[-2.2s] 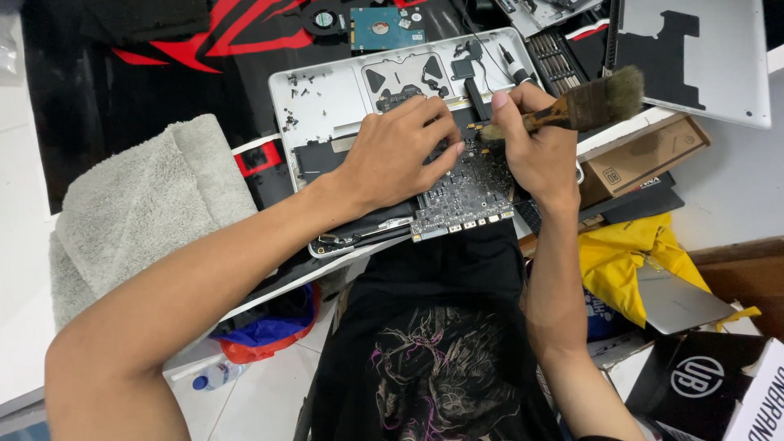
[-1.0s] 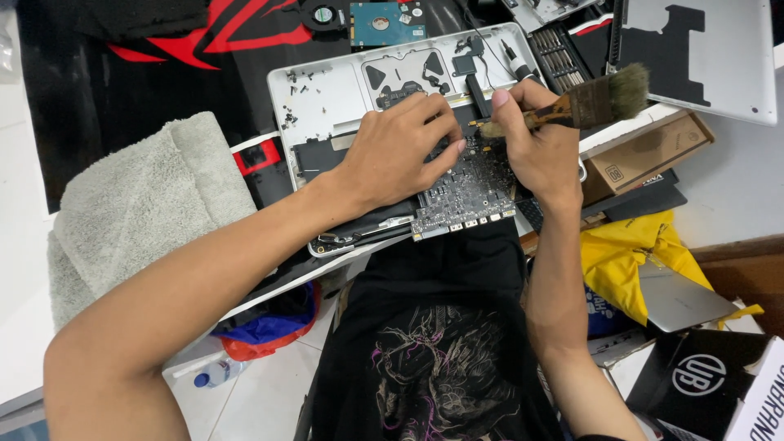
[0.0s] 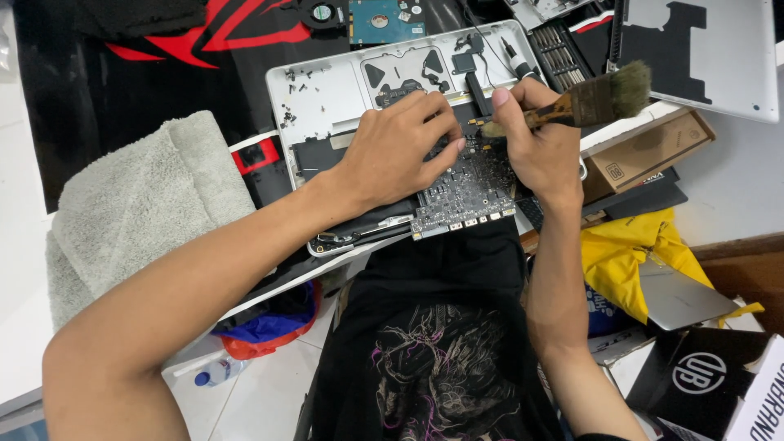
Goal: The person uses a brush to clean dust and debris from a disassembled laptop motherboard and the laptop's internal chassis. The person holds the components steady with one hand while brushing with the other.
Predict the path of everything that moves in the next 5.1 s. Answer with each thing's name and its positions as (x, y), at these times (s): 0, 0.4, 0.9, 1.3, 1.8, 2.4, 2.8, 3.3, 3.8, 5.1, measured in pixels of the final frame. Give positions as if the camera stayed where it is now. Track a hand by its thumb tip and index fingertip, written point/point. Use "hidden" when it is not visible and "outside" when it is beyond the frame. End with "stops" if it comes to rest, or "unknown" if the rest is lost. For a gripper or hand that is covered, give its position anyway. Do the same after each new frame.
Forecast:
right hand: (497, 91)/(502, 126) (497, 90)/(502, 125) (496, 91)/(498, 125) (490, 100)/(495, 129) stops

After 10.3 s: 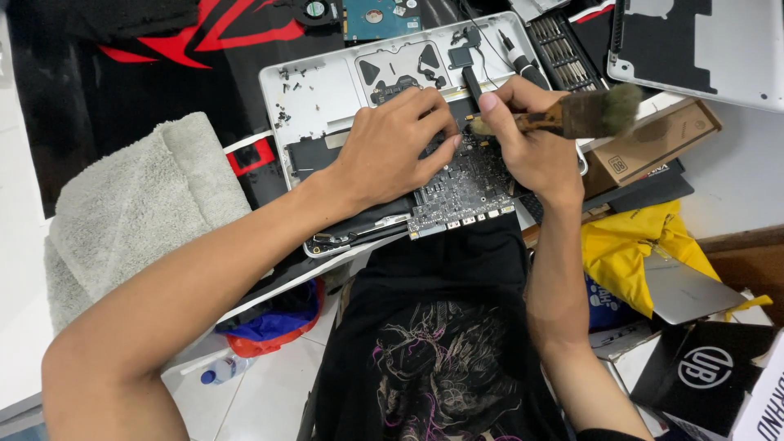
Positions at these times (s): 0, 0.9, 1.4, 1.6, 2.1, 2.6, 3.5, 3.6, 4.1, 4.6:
wooden-handled paintbrush: (560, 118) (575, 116) (574, 116) (574, 115) (573, 125) (628, 122) (545, 183) (542, 179) (507, 11) (495, 11)
laptop motherboard: (457, 179) (461, 164) (458, 171) (459, 168) (455, 154) (457, 131) (451, 78) (427, 77) (450, 97) (465, 115)
left hand: (459, 136)/(444, 134) (480, 194)/(473, 124) (467, 232)/(479, 137) (466, 225)/(478, 134) (467, 222)/(473, 123) (483, 199)/(463, 98) (456, 86)/(404, 40) (449, 90)/(369, 5) (429, 105)/(438, 112) (453, 160)/(495, 160)
right hand: (481, 96)/(497, 129) (517, 85)/(500, 113) (514, 83)/(498, 112) (514, 84)/(498, 111) (524, 84)/(516, 79) (596, 83)/(546, 54) (472, 105)/(511, 115) (472, 132)/(522, 118) outside outside

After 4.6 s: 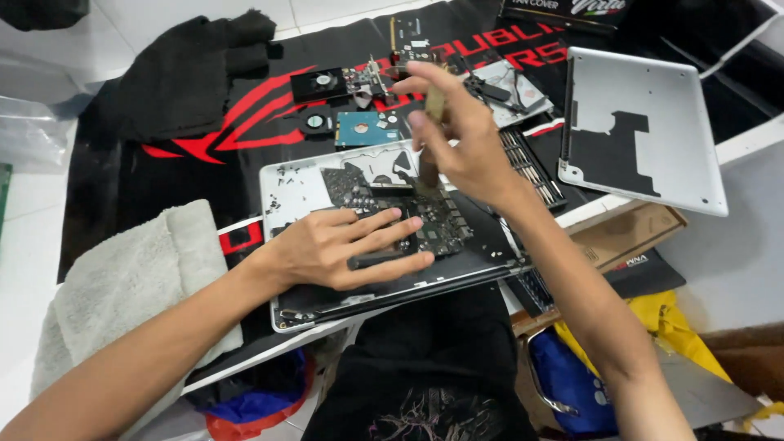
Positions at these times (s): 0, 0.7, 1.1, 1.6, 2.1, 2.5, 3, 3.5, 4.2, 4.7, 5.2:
wooden-handled paintbrush: (431, 141) (377, 133) (386, 135) (383, 146) (387, 162) (390, 166) (380, 174) (385, 170) (378, 173) stops
laptop motherboard: (404, 218) (396, 221) (388, 227) (386, 233) stops
left hand: (395, 254)/(430, 256) (383, 291)/(418, 281) (373, 312)/(413, 289) (371, 311)/(399, 281) (372, 305)/(386, 270) (372, 303)/(386, 270) stops
right hand: (413, 115)/(411, 69) (355, 143)/(383, 165) (353, 167)/(360, 168) (351, 174)/(355, 172) (367, 177)/(383, 181) (363, 180)/(373, 182) (362, 193)/(373, 195) (361, 183)/(371, 191) (364, 190)/(392, 205) (360, 186)/(381, 200) (358, 191)/(377, 200)

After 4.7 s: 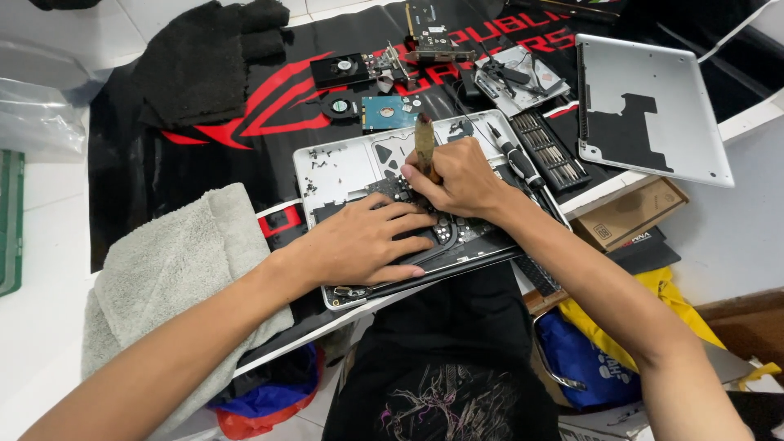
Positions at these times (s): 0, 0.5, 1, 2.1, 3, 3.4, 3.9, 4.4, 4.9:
wooden-handled paintbrush: (424, 153) (418, 153) (439, 160) (475, 173) (510, 168) (503, 170) (507, 169) (504, 179) (497, 179)
right hand: (404, 164)/(423, 178) (403, 169)/(419, 179) (402, 174)/(405, 163) (435, 184)/(440, 169) (463, 170)/(461, 169) (455, 177)/(453, 179) (461, 171)/(458, 169) (454, 184)/(451, 177) (449, 187)/(447, 180)

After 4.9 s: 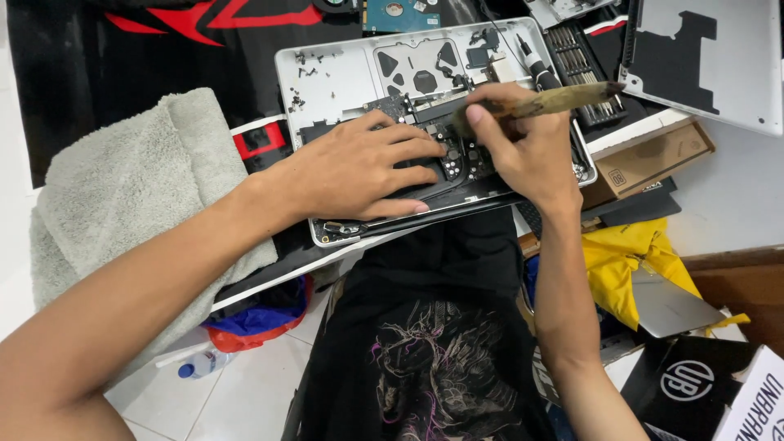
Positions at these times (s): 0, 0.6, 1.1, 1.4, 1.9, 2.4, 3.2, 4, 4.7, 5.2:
wooden-handled paintbrush: (533, 104) (535, 105) (539, 102) (539, 103) (521, 122) (527, 108) (515, 102) (521, 101) (526, 104) (514, 106)
left hand: (424, 210)/(432, 175) (424, 209)/(433, 174) (425, 209)/(432, 175) (432, 169)/(424, 128) (421, 171)/(423, 128) (423, 172)/(423, 127) (420, 172)/(425, 126) (418, 169)/(419, 133) (425, 181)/(420, 132) (421, 172)/(420, 134)
right hand: (471, 110)/(469, 101) (471, 106)/(471, 96) (479, 102)/(476, 94) (479, 102)/(480, 90) (458, 131)/(454, 118) (466, 115)/(460, 103) (463, 118)/(470, 109) (471, 112)/(466, 103) (469, 115)/(461, 100) (466, 112)/(464, 96)

